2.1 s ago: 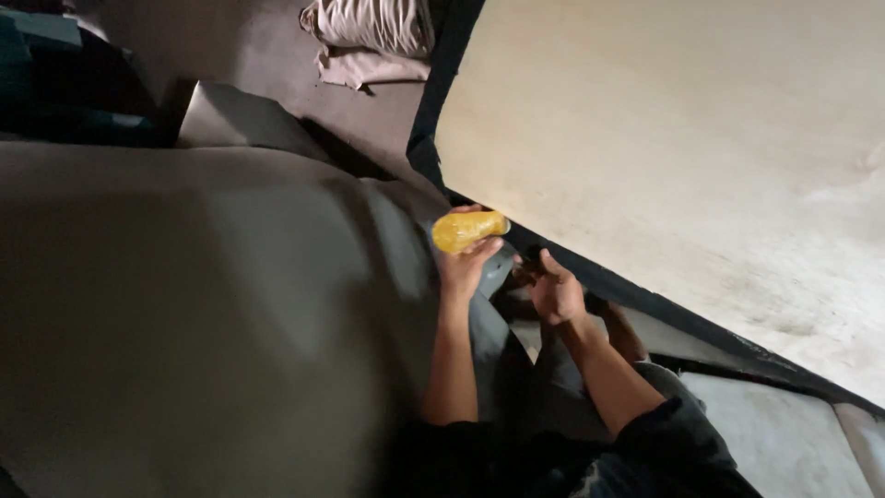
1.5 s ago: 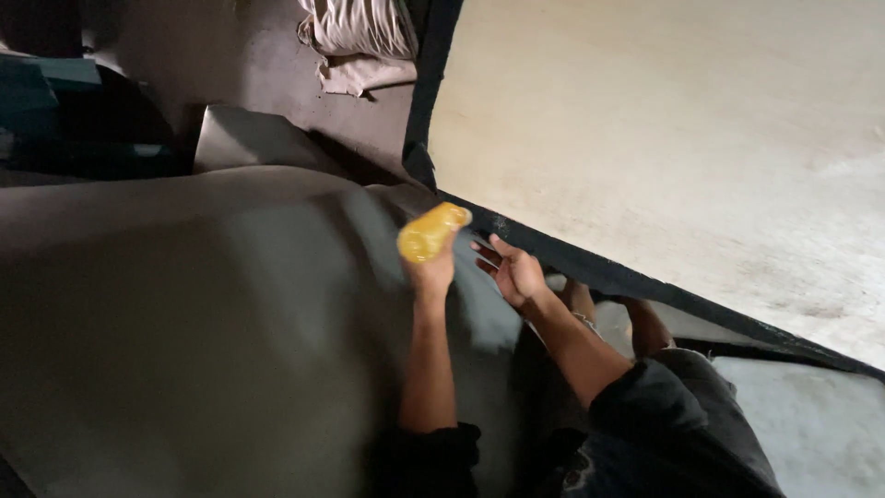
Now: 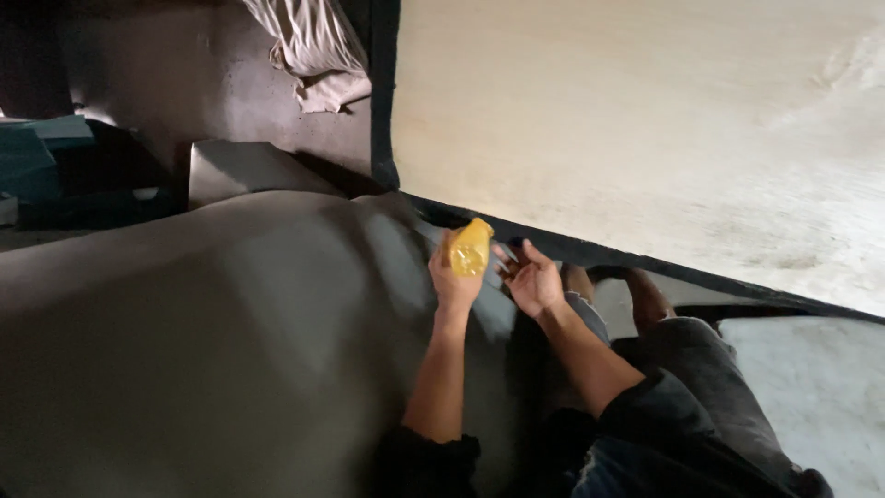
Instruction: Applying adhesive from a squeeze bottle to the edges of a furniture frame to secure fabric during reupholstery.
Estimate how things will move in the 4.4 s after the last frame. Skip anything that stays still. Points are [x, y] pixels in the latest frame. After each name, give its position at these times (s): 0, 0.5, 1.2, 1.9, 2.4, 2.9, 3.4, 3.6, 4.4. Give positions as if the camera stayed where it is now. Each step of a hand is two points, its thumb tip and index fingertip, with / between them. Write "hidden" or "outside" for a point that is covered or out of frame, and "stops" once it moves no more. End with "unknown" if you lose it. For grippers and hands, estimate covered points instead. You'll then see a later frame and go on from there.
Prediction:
plastic squeeze bottle of yellow glue: [470, 248] [448, 246] [481, 251] [544, 280] [527, 270] [582, 298] [570, 283] [646, 309] [654, 303]
left hand: [471, 239]/[450, 234] [471, 246]/[451, 243] [498, 253]/[479, 249] [556, 275]/[543, 271] [544, 284]/[535, 274] [595, 287]/[576, 282] [590, 286]/[577, 282] [652, 299]/[639, 291] [669, 305]/[662, 297]
right hand: [523, 242]/[513, 243] [533, 253]/[520, 253] [556, 251]/[541, 256] [595, 260]/[583, 268] [617, 267]/[597, 268] [637, 272]/[610, 276] [668, 277]/[631, 274] [691, 279]/[669, 299] [760, 296]/[710, 303]

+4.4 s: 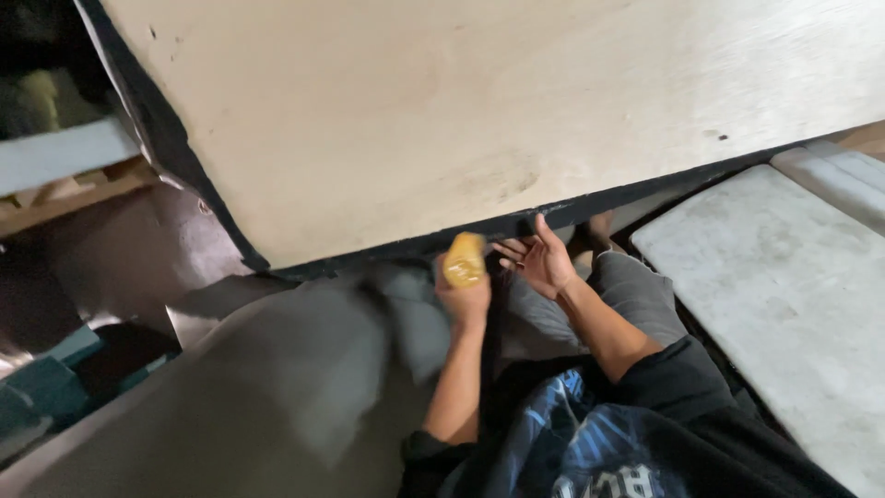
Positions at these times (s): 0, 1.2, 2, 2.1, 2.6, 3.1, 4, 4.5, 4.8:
plastic squeeze bottle of yellow glue: [465, 260] [507, 256] [539, 248] [510, 251] [582, 237] [562, 236] [649, 219] [613, 225] [614, 222]
left hand: [480, 255]/[465, 253] [521, 252]/[495, 249] [551, 245]/[535, 241] [532, 247]/[515, 249] [591, 232]/[569, 228] [578, 233]/[563, 231] [653, 218]/[635, 211] [631, 221]/[613, 223] [632, 224]/[617, 223]
right hand: [539, 215]/[519, 237] [592, 205]/[560, 230] [617, 194]/[582, 225] [620, 190]/[582, 223] [643, 184]/[598, 219] [669, 171]/[609, 207] [684, 184]/[645, 208] [690, 184]/[653, 206] [697, 183]/[663, 204]

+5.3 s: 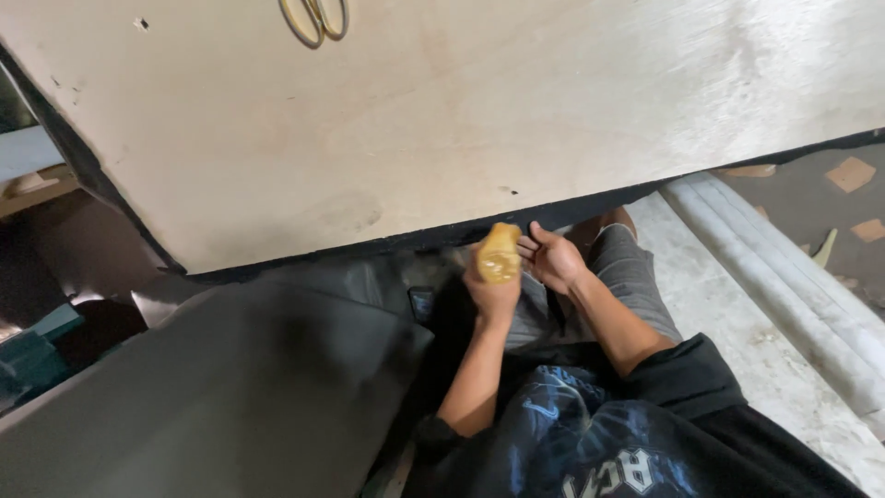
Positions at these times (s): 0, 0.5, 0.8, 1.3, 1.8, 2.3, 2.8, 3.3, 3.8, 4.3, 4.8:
plastic squeeze bottle of yellow glue: [498, 253] [490, 250] [507, 249] [481, 259] [541, 246] [515, 250] [539, 251] [470, 270] [484, 245] [523, 249] [553, 264]
left hand: [503, 252]/[484, 248] [502, 250]/[484, 248] [518, 248]/[501, 244] [496, 253]/[480, 253] [545, 241]/[530, 234] [527, 249]/[512, 247] [547, 245]/[529, 239] [493, 262]/[469, 263] [524, 251]/[505, 238] [556, 237]/[530, 233] [568, 245]/[549, 246]
right hand: [534, 222]/[513, 239] [557, 215]/[535, 228] [557, 219]/[537, 234] [560, 216]/[537, 233] [578, 210]/[558, 226] [579, 218]/[558, 235] [583, 216]/[561, 233] [625, 193]/[613, 205] [640, 199]/[638, 212] [606, 212]/[600, 215] [604, 209]/[580, 225]

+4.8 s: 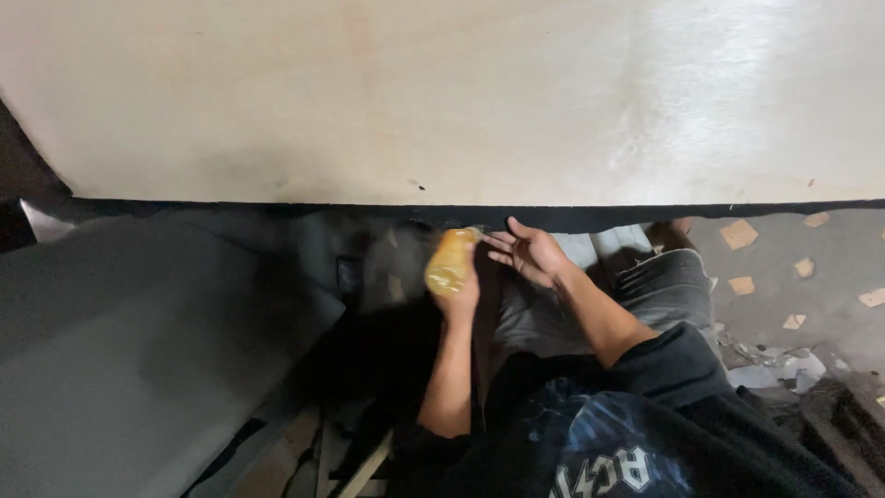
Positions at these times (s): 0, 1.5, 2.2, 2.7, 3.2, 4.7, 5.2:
plastic squeeze bottle of yellow glue: [451, 261] [508, 253] [529, 255] [484, 247] [534, 254] [561, 251] [546, 252]
left hand: [468, 247]/[451, 243] [511, 246]/[501, 237] [532, 244]/[523, 234] [507, 245]/[489, 241] [549, 244]/[534, 238] [573, 236]/[561, 230] [561, 242]/[552, 236]
right hand: [510, 219]/[489, 230] [540, 221]/[518, 234] [566, 224]/[544, 234] [563, 230]/[549, 238] [582, 224]/[566, 234] [600, 223]/[594, 232] [601, 220]/[587, 230]

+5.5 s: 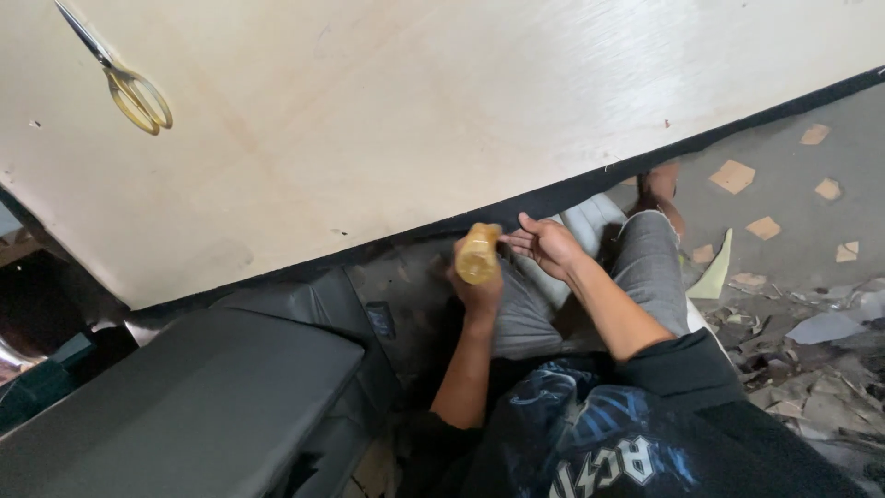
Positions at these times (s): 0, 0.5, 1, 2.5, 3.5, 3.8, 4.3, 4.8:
plastic squeeze bottle of yellow glue: [477, 255] [462, 259] [514, 247] [521, 249] [537, 246] [536, 246] [579, 238] [548, 236]
left hand: [488, 245]/[475, 237] [477, 246]/[466, 240] [517, 234]/[502, 222] [537, 229]/[516, 232] [552, 239]/[537, 238] [547, 237]/[528, 233] [585, 222]/[560, 217] [560, 228]/[542, 227]
right hand: [520, 215]/[511, 229] [533, 204]/[519, 219] [534, 212]/[514, 227] [580, 193]/[556, 209] [590, 200]/[570, 215] [598, 190]/[581, 207] [607, 190]/[594, 208] [608, 191]/[589, 213]

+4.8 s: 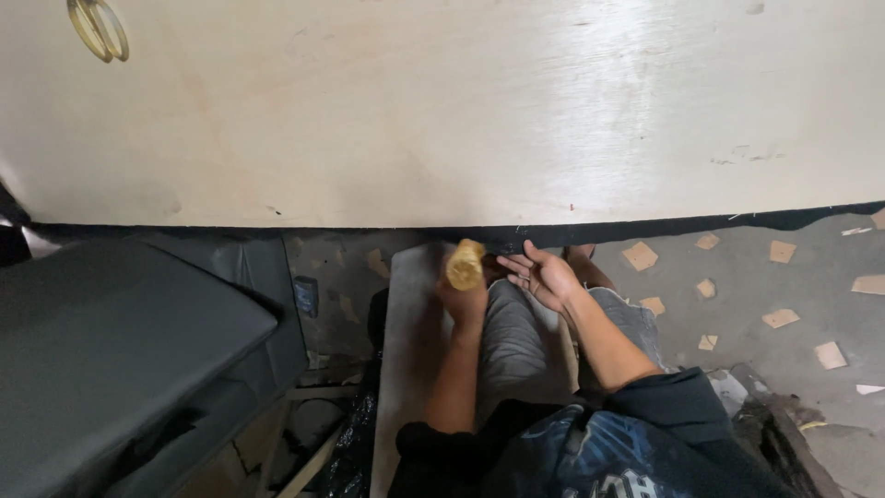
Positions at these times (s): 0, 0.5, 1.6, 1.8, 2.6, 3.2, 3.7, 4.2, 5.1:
plastic squeeze bottle of yellow glue: [465, 266] [478, 268] [513, 267] [518, 270] [522, 257] [581, 263] [516, 252] [482, 258] [316, 306]
left hand: [477, 261]/[462, 257] [497, 261]/[480, 252] [528, 259]/[511, 247] [530, 263]/[513, 248] [534, 254]/[524, 245] [587, 254]/[576, 236] [526, 254]/[518, 244] [492, 258]/[478, 248] [324, 303]/[329, 301]
right hand: [525, 242]/[508, 255] [541, 238]/[523, 249] [560, 238]/[540, 250] [559, 240]/[540, 251] [580, 235]/[553, 244] [604, 231]/[584, 245] [595, 238]/[566, 245] [604, 237]/[580, 245] [598, 243]/[595, 257]

